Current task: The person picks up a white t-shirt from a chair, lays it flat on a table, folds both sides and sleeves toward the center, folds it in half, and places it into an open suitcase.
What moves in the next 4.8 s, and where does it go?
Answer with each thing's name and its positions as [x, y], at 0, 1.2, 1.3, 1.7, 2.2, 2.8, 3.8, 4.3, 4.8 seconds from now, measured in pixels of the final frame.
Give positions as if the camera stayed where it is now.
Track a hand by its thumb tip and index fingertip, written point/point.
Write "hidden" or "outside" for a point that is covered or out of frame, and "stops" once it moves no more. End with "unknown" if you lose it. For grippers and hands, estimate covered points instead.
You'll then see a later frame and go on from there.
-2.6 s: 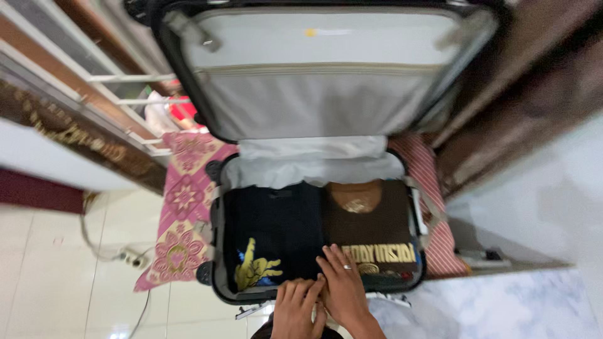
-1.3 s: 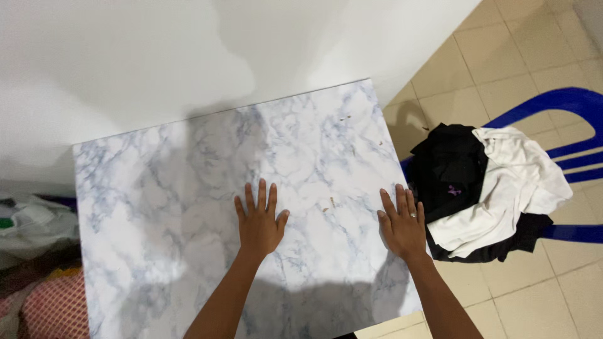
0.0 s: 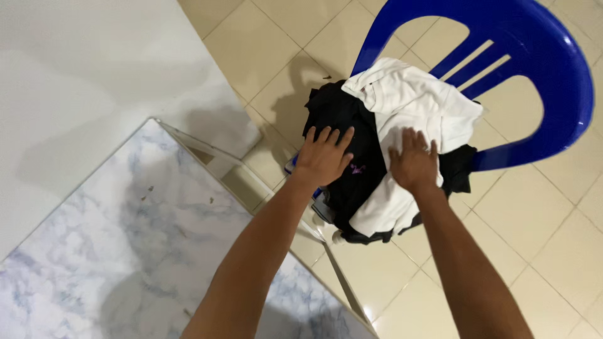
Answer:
white t-shirt: [413, 127] [394, 162] [391, 155] [404, 158] [413, 190] [299, 248] [233, 289] outside outside
left hand: [349, 155]/[350, 127] [354, 95]/[349, 92] [354, 89]/[348, 92] [373, 84]/[361, 93] [353, 195]/[335, 161] [176, 228]/[186, 217] outside outside outside
right hand: [392, 150]/[407, 130] [392, 119]/[393, 118] [404, 109]/[405, 106] [500, 100]/[499, 106] [545, 212]/[537, 214] outside outside outside outside

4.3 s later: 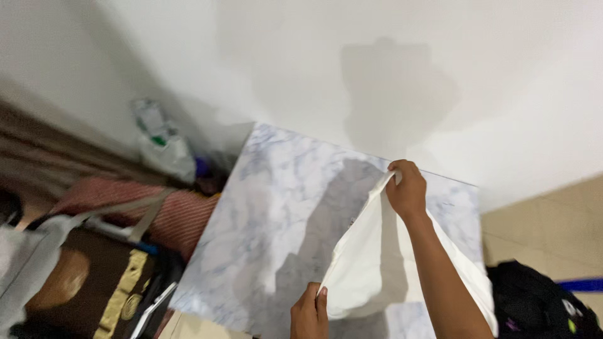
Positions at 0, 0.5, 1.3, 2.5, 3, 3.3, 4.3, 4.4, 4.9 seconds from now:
white t-shirt: [391, 264] [312, 238] [295, 224] [310, 220] [327, 207] [327, 197] [318, 207] [318, 208] [319, 221]
left hand: [324, 290]/[323, 293] [238, 284]/[241, 292] [234, 315]/[213, 268] [329, 180]/[323, 171] [315, 128]/[314, 134] [315, 123]/[311, 116] [285, 270]/[275, 244] [285, 270]/[275, 245] [282, 274]/[271, 243]
right hand: [394, 177]/[392, 167] [269, 172]/[263, 166] [249, 166]/[248, 143] [402, 276]/[408, 261] [444, 210]/[447, 200] [441, 192]/[447, 181] [441, 218]/[442, 218] [443, 218]/[447, 218] [447, 259]/[454, 261]

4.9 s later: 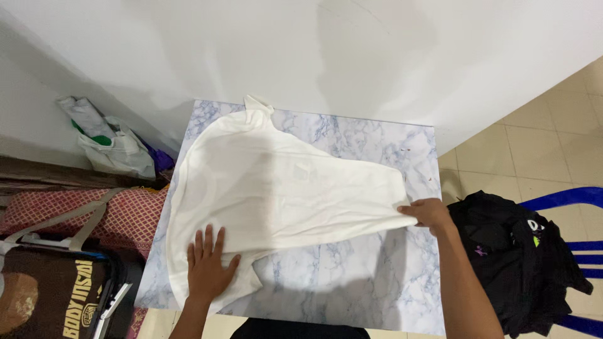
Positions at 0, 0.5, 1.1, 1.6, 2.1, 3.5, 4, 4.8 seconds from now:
white t-shirt: [269, 198] [268, 200] [272, 202] [270, 205] [273, 206] [281, 224] [278, 237] [278, 221]
left hand: [238, 256]/[221, 228] [234, 270]/[215, 248] [230, 275]/[216, 245] [231, 284]/[217, 268] [234, 285]/[220, 269] [238, 291]/[218, 263] [224, 226]/[220, 205] [218, 219]/[214, 194]
right hand: [399, 210]/[408, 210] [390, 244]/[395, 244] [411, 234]/[415, 233] [394, 271]/[403, 255] [394, 245]/[400, 244] [305, 268]/[309, 245] [226, 255]/[237, 228] [219, 221]/[229, 200]

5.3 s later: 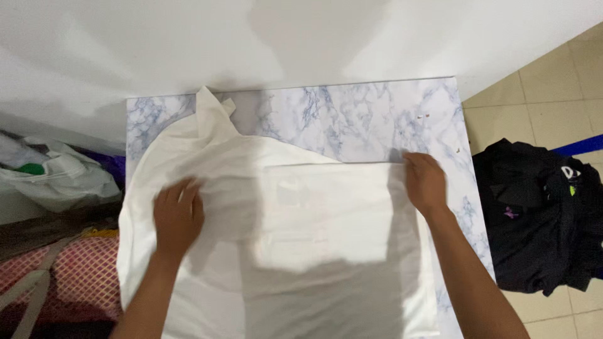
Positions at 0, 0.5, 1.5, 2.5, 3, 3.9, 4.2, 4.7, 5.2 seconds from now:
white t-shirt: [273, 240] [273, 233] [267, 237] [280, 215] [281, 211] [280, 205] [288, 213] [278, 225] [302, 233]
left hand: [196, 196]/[198, 184] [224, 112]/[201, 94] [138, 93]/[133, 98] [200, 137]/[190, 123] [247, 161]/[230, 134] [258, 162]/[230, 130] [227, 246]/[217, 222] [231, 267]/[229, 240] [227, 291]/[215, 266]
right hand: [410, 163]/[405, 156] [364, 194]/[364, 192] [363, 217]/[364, 209] [365, 144]/[379, 123] [305, 185]/[308, 158] [353, 165]/[373, 140] [237, 246]/[244, 215] [345, 240]/[367, 218] [339, 262]/[353, 237]

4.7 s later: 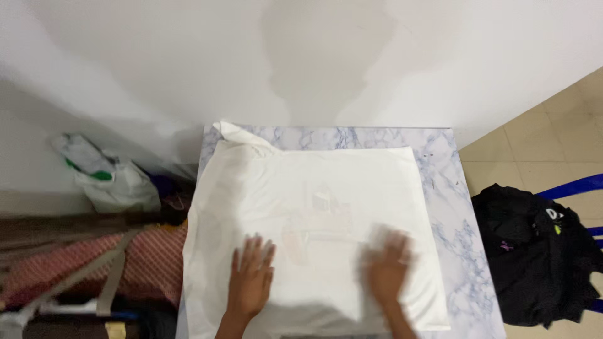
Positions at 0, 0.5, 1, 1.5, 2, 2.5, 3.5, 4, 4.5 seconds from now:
white t-shirt: [311, 235] [332, 243] [335, 246] [336, 238] [330, 212] [330, 226] [327, 238] [323, 232] [328, 241]
left hand: [270, 267]/[271, 243] [267, 288]/[260, 263] [275, 300]/[264, 266] [268, 249]/[258, 227] [295, 165]/[282, 139] [277, 283]/[260, 258] [267, 331]/[251, 304] outside outside
right hand: [368, 253]/[388, 234] [362, 272]/[375, 250] [407, 287]/[425, 268] [415, 241]/[428, 226] [381, 171]/[389, 155] [330, 264]/[337, 236] [384, 289]/[394, 263] [432, 305]/[459, 302] [446, 311]/[458, 303]

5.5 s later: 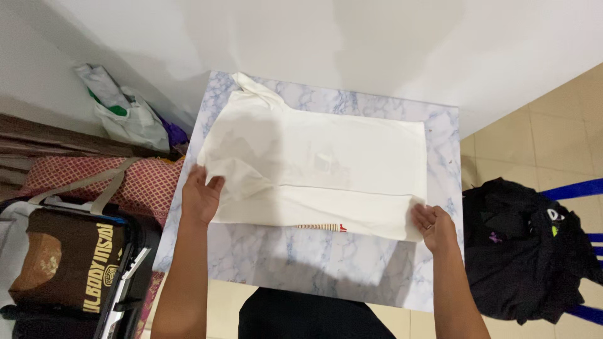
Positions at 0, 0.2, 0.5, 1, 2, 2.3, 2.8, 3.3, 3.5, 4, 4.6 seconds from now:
white t-shirt: [311, 171] [311, 169] [310, 173] [309, 185] [303, 195] [297, 193] stops
left hand: [202, 171]/[200, 165] [205, 195]/[181, 180] [199, 226]/[191, 224] [192, 226]/[173, 216] [230, 212]/[222, 191] [223, 198]/[205, 172] [210, 165]/[206, 167] [220, 165]/[214, 164] [216, 159]/[211, 161] [221, 164]/[202, 162] [201, 174]/[205, 162]
right hand: [431, 210]/[424, 210] [429, 221]/[436, 216] [413, 242]/[426, 246] [424, 262]/[442, 262] [319, 242]/[325, 227] [242, 224]/[242, 199] [259, 186]/[260, 185] [249, 180]/[251, 181] [253, 175]/[255, 173] [250, 189]/[257, 183] [246, 203]/[253, 183]

